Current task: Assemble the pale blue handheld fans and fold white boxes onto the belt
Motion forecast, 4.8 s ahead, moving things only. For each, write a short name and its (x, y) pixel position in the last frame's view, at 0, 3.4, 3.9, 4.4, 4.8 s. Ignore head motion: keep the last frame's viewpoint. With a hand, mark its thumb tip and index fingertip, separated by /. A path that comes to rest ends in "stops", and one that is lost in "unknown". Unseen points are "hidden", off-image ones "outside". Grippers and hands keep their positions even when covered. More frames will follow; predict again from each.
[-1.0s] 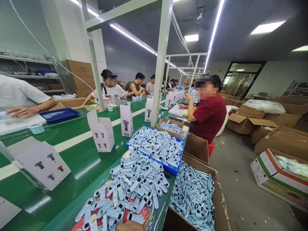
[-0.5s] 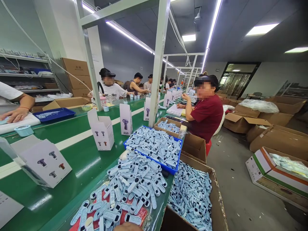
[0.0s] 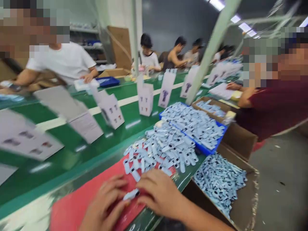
pale blue handheld fan: hidden hidden hidden outside (87, 221)
pale blue fan cover plate: hidden hidden hidden (123, 210) (117, 193)

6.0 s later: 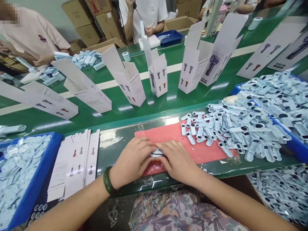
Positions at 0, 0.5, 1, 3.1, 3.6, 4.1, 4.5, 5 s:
pale blue handheld fan: (152, 154) (150, 153) (137, 145) (105, 106) stops
pale blue handheld fan: hidden hidden hidden (13, 126) (110, 140) (160, 143) (150, 141) (149, 142)
pale blue fan cover plate: hidden hidden hidden hidden hidden (172, 162) (160, 140) (157, 140)
left hand: (153, 157)/(158, 151) (152, 156)/(158, 151) (129, 146)/(136, 145) (26, 119)/(23, 123) (111, 144)/(119, 129) (160, 152)/(157, 139) (160, 147)/(158, 137) (156, 141)/(158, 139)
right hand: (159, 158)/(154, 147) (158, 161)/(155, 145) (178, 137)/(177, 128) unknown

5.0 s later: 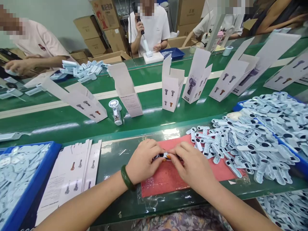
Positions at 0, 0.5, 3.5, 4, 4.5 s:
pale blue handheld fan: (157, 157) (162, 169) hidden (113, 111) (113, 111)
pale blue fan cover plate: (165, 155) (170, 164) hidden hidden hidden
pale blue fan cover plate: hidden hidden hidden (181, 151) (165, 156)
left hand: (164, 156)/(166, 155) (168, 174)/(170, 167) unknown
right hand: (171, 153)/(170, 156) (172, 172)/(166, 157) (169, 150)/(169, 145) (187, 152)/(183, 152) (169, 153)/(171, 157)

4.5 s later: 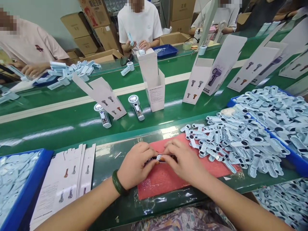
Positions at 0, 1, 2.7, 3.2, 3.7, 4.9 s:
pale blue handheld fan: (153, 158) (141, 164) (106, 118) stops
pale blue handheld fan: hidden hidden outside (91, 138) (155, 156) (150, 154)
left hand: (157, 158)/(159, 158) (130, 163)/(142, 157) (15, 142)/(7, 144) (97, 143)/(98, 132) (153, 163)/(151, 152) (152, 156)/(159, 152)
right hand: (164, 155)/(165, 158) (183, 154)/(177, 145) unknown

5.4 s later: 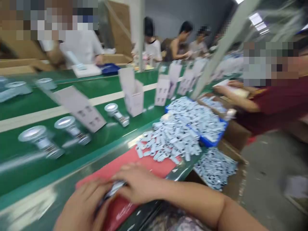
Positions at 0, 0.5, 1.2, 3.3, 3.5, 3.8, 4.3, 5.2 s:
pale blue handheld fan: (108, 194) (108, 195) (31, 155) (71, 135) stops
right hand: (116, 195)/(110, 184) (125, 199)/(114, 182) (122, 198)/(111, 194) unknown

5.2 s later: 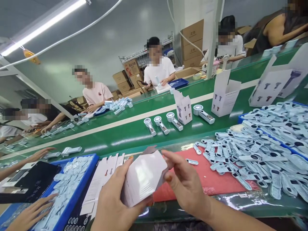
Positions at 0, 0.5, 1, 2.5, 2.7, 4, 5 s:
white printed fan box: (143, 177) (172, 161) hidden (56, 172) (59, 170) (135, 119) (136, 120)
white printed fan box: (102, 183) (102, 183) (102, 183) (102, 183) (102, 183) (102, 183) (101, 199)
left hand: (148, 190)/(133, 158) (161, 173)/(162, 159) unknown
right hand: (166, 175)/(163, 152) (168, 159)/(166, 161) (159, 178)/(158, 137) (154, 184)/(154, 145) (163, 173)/(156, 135) (143, 131)/(152, 123) (124, 177)/(117, 170)

